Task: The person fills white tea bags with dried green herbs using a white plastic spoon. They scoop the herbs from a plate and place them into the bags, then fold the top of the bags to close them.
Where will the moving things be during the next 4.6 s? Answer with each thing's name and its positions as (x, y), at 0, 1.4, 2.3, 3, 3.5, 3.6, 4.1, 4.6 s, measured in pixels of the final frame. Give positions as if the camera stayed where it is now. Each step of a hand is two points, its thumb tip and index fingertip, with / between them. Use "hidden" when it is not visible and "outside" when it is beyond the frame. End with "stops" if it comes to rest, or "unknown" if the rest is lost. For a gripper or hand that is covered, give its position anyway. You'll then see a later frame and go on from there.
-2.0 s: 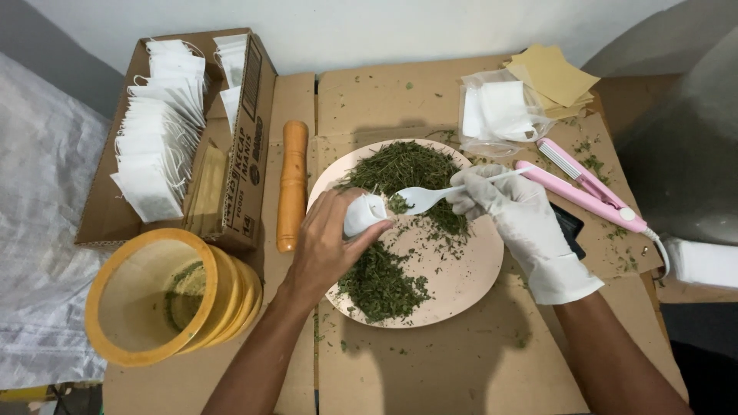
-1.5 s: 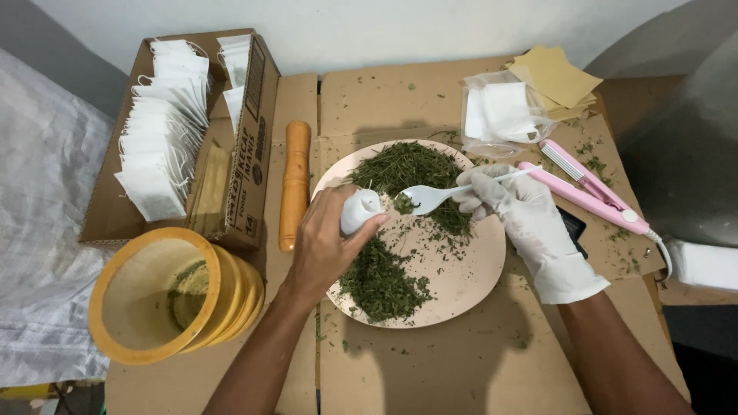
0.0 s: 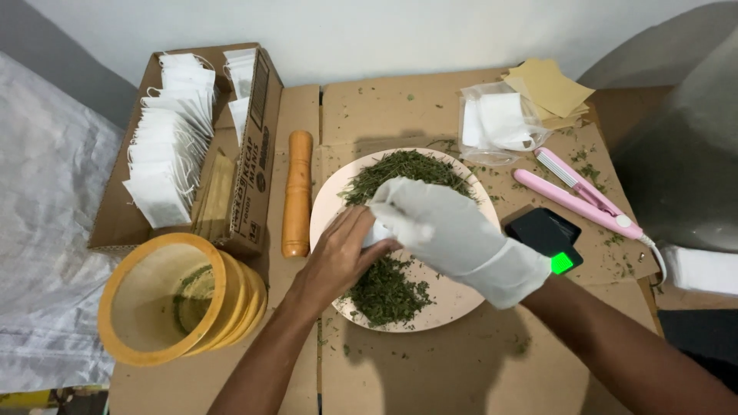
white tea bag: (376, 232) (362, 217) (360, 216) (365, 220) (372, 223) stops
white plastic spoon: (398, 221) (430, 214) (450, 234) (435, 245) (460, 206) (460, 197) (398, 205) (433, 192)
left hand: (395, 246)/(382, 217) (376, 228)/(365, 197) (373, 228)/(362, 200) (380, 233)/(368, 202) (384, 238)/(376, 204) (386, 239)/(379, 204) (388, 247)/(379, 204) (389, 237)/(380, 195)
right hand: (373, 219)/(378, 209) (430, 209)/(430, 225) (460, 212)/(455, 232) (442, 217)/(434, 239) (477, 179)/(464, 189) (475, 160)/(458, 169) (412, 179)/(391, 190) (450, 192)/(441, 194)

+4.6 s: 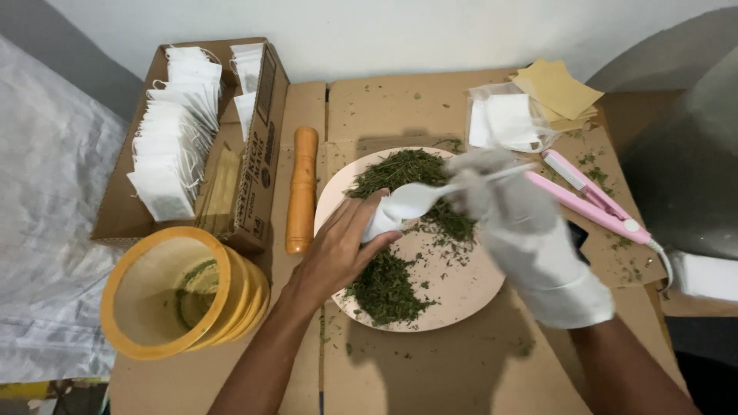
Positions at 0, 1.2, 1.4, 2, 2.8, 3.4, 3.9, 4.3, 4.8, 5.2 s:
white tea bag: (381, 221) (376, 213) (380, 214) (383, 218) (380, 209) (365, 201) stops
white plastic spoon: (445, 190) (438, 244) (447, 237) (458, 182) (398, 191) (420, 219) (435, 208) (420, 222) (407, 228) (427, 216)
left hand: (397, 234)/(389, 193) (386, 227)/(379, 195) (387, 229)/(380, 198) (390, 236)/(385, 195) (382, 230)/(376, 193) (374, 219)/(363, 183) stops
right hand: (462, 190)/(453, 192) (449, 217)/(443, 235) (459, 207)/(449, 223) (489, 150)/(469, 171) (404, 184)/(430, 223) (422, 209)/(433, 239) (450, 198)/(457, 231) (436, 210)/(428, 221) (427, 213)/(417, 221) (444, 194)/(436, 214)

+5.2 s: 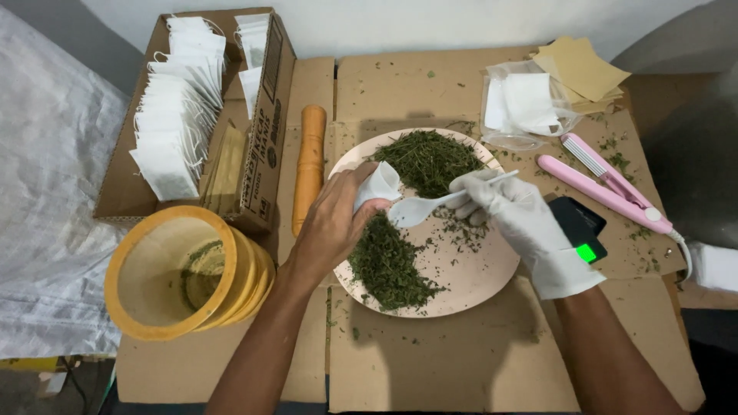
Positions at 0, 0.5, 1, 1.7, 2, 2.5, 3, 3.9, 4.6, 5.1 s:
white plastic spoon: (441, 201) (443, 209) (447, 199) (466, 210) (469, 211) (464, 225) (441, 251) (489, 182) (409, 178) (427, 171)
right hand: (460, 177)/(450, 199) (456, 195)/(459, 219) (453, 191)/(457, 219) (474, 197)/(467, 212) (482, 199)/(473, 216) (475, 207)/(471, 219) (450, 220)/(450, 236) (519, 151)/(497, 177) (415, 176)/(406, 190) (449, 178)/(441, 177)

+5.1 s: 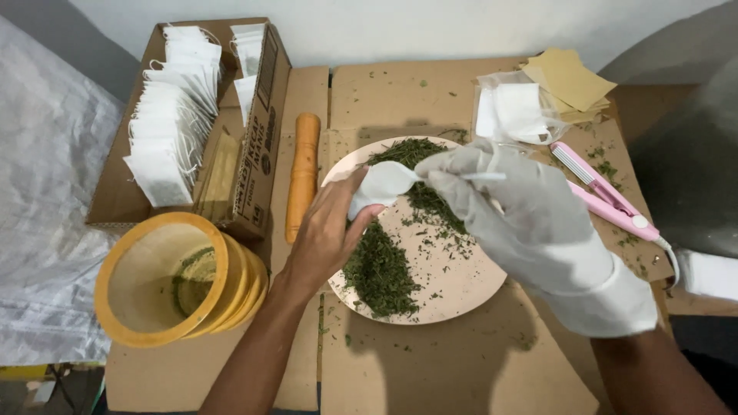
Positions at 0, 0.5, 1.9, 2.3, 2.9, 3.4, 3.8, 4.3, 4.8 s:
white tea bag: (371, 194) (369, 188) (377, 192) (374, 190) (386, 198) (380, 201) (383, 202) (374, 192) (374, 193)
white plastic spoon: (419, 176) (432, 217) (430, 234) (446, 225) (476, 173) (437, 167) (401, 180) (463, 192) (432, 229)
left hand: (376, 211)/(364, 171) (382, 204)/(368, 155) (386, 209)/(377, 171) (382, 208)/(373, 173) (383, 214)/(383, 180) (383, 216)/(384, 182) (393, 222)/(383, 179) (381, 208)/(372, 171) (381, 210)/(375, 171)
right hand: (440, 183)/(432, 183) (442, 195)/(435, 214) (441, 212)/(434, 224) (462, 203)/(452, 216) (503, 146)/(483, 165) (463, 146)/(446, 158) (404, 171)/(401, 173) (481, 174)/(472, 168) (444, 201)/(434, 221)

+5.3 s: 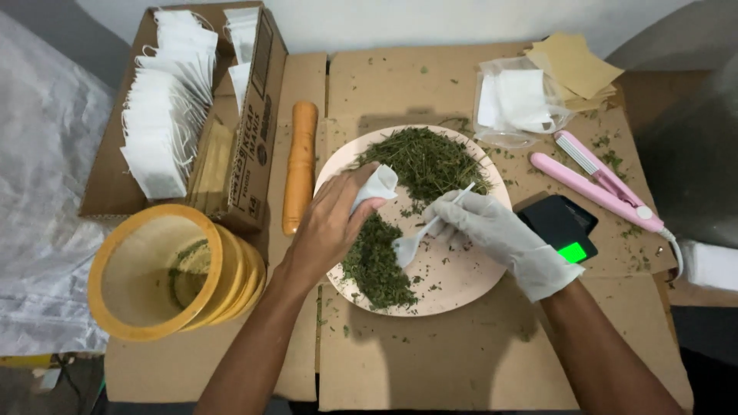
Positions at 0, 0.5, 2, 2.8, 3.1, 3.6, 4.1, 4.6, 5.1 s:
white plastic spoon: (426, 228) (441, 217) (439, 167) (431, 218) (443, 211) (482, 172) (430, 165) (405, 173) (454, 212)
left hand: (383, 204)/(377, 169) (376, 203)/(371, 169) (375, 201)/(369, 167) (385, 204)/(380, 169) (382, 204)/(379, 170) (385, 207)/(382, 171) (390, 210)/(385, 173) (387, 213)/(376, 174) (363, 194)/(363, 164)
right hand: (436, 207)/(428, 222) (460, 190)/(446, 208) (455, 169)/(440, 165) (439, 203)/(433, 219) (464, 188)/(452, 202) (507, 144)/(491, 154) (446, 134)/(439, 157) (408, 178)/(417, 172) (471, 185)/(459, 206)

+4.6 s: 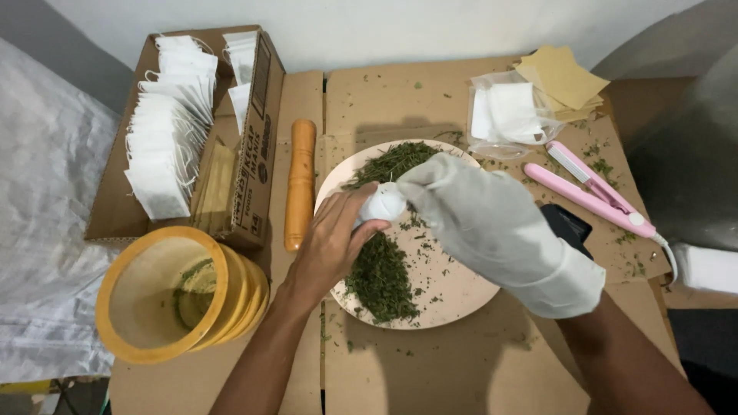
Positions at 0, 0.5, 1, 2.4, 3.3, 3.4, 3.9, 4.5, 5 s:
white tea bag: (381, 205) (364, 201) (367, 204) (374, 213) (369, 211) (368, 205) (356, 203) stops
white plastic spoon: (402, 190) (452, 225) (442, 253) (434, 177) (427, 181) (454, 176) (414, 211) (410, 224) (433, 213)
left hand: (386, 228)/(375, 190) (362, 211)/(361, 180) (376, 210)/(373, 186) (379, 222)/(378, 193) (386, 237)/(376, 188) (380, 231)/(372, 185) (372, 218)/(360, 178) (376, 215)/(366, 178) (376, 215)/(366, 180)
right hand: (406, 195)/(414, 188) (467, 198)/(456, 219) (448, 222)/(444, 241) (449, 149)/(440, 167) (425, 171)/(421, 180) (469, 156)/(466, 169) (428, 204)/(422, 215) (417, 209)/(414, 216) (446, 196)/(440, 207)

